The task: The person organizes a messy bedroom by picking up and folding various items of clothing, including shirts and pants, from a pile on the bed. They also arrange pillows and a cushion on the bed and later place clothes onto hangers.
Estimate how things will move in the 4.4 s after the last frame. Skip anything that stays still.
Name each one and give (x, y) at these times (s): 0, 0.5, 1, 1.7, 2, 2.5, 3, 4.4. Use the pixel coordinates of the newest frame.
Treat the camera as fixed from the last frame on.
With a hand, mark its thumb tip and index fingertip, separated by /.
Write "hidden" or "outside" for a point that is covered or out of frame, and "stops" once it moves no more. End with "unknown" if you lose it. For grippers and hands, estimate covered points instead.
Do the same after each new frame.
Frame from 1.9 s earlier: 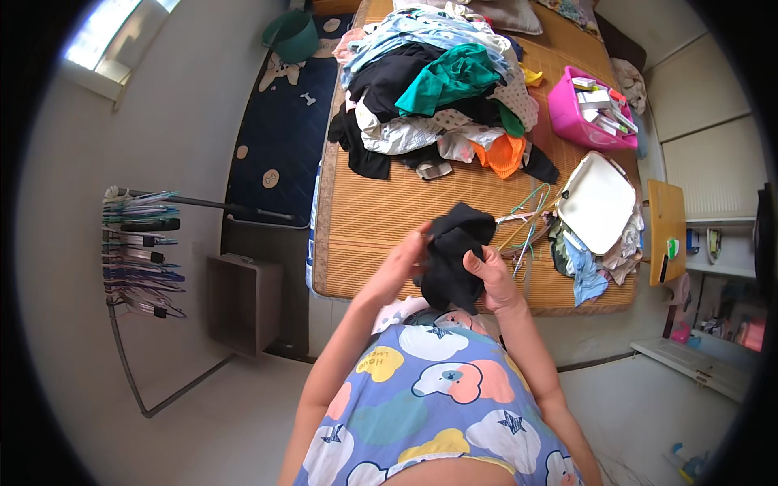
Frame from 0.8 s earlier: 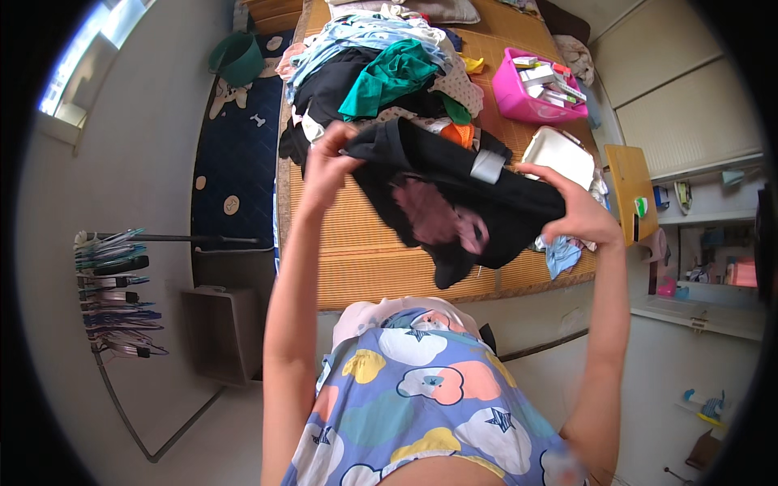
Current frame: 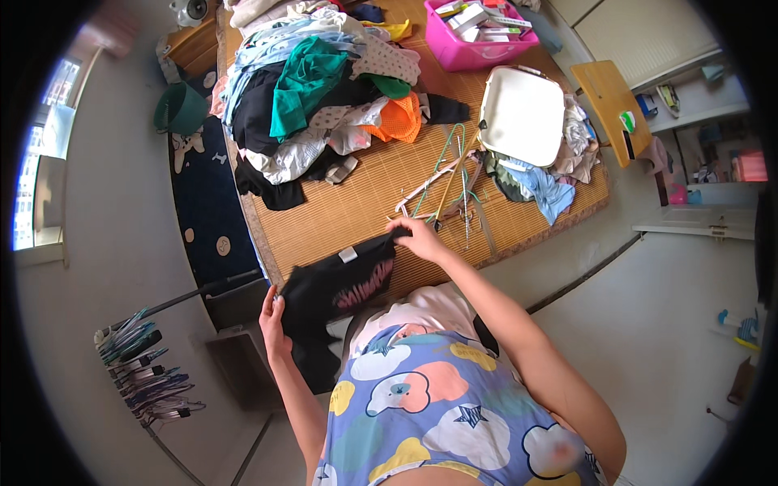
black T-shirt with pink print: (334, 295) (372, 243) (373, 242) (307, 267) (288, 277) (284, 299) (289, 287) (253, 284)
gold hanger with black tips: (451, 182) (452, 183) (465, 194) (436, 238) (343, 250) (285, 270) (341, 254) (337, 254)
left hand: (289, 299)/(286, 288) (342, 282)/(341, 277) (354, 288)/(351, 289) (301, 279)/(305, 276) (299, 289)/(302, 283) (274, 307)/(275, 296) (263, 284)/(265, 280) (228, 275)/(234, 270)
right hand: (395, 246)/(389, 232) (427, 222)/(443, 208) (447, 217)/(451, 217) (420, 258)/(427, 244) (338, 273)/(332, 255) (294, 286)/(310, 292) (350, 262)/(343, 243) (361, 261)/(352, 236)

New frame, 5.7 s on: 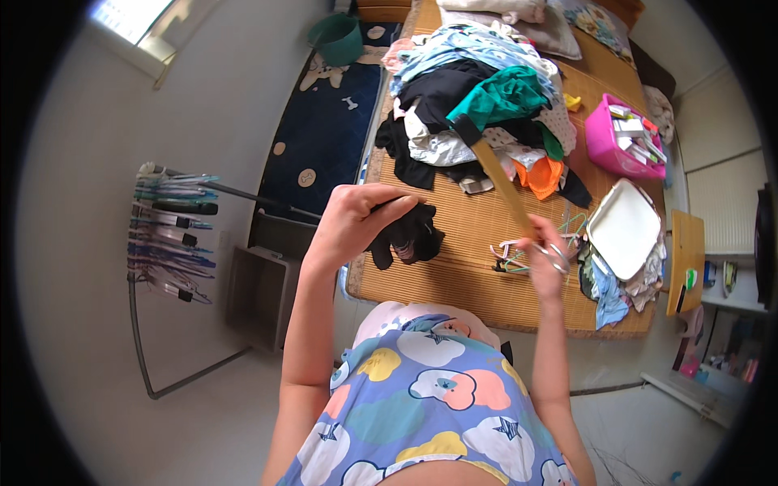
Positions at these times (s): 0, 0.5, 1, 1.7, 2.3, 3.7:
black T-shirt with pink print: (408, 234) (426, 244) (459, 254) (441, 250) (428, 232) (445, 245)
gold hanger with black tips: (525, 226) (508, 225) (511, 235) (497, 275) (493, 263) (443, 220)
left hand: (410, 200)/(414, 200) (376, 203)/(381, 209) (443, 249)/(443, 231) (430, 227)/(430, 216) (476, 260)/(480, 242) (427, 245)/(422, 217)
right hand: (513, 242)/(520, 217) (479, 234)/(477, 233) (487, 240)/(487, 237) (501, 285)/(506, 262) (486, 269)/(487, 257) (488, 226)/(501, 218)

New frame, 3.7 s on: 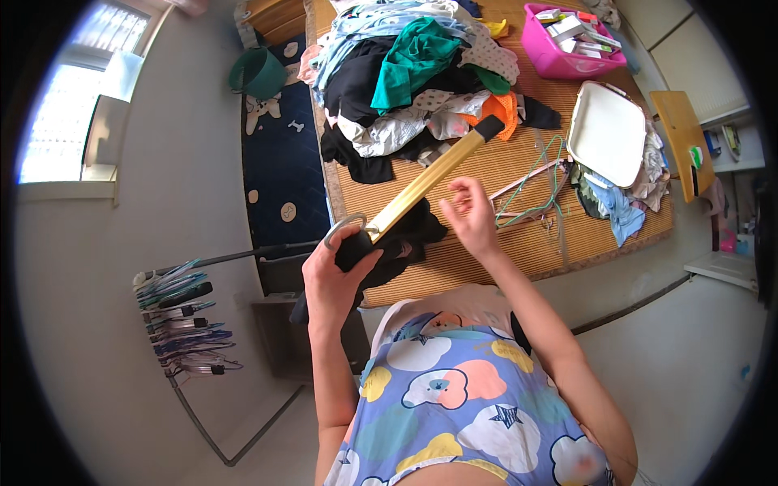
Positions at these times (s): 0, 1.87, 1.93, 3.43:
black T-shirt with pink print: (391, 249) (358, 236) (364, 236) (277, 326)
gold hanger with black tips: (379, 226) (324, 263) (327, 260) (294, 291)
left hand: (375, 256)/(356, 234) (328, 278)/(325, 255) (327, 277)/(324, 254) (239, 356)/(231, 346)
right hand: (441, 203)/(454, 187) (398, 232)/(396, 177) (408, 235)/(393, 186) (352, 234)/(327, 228)

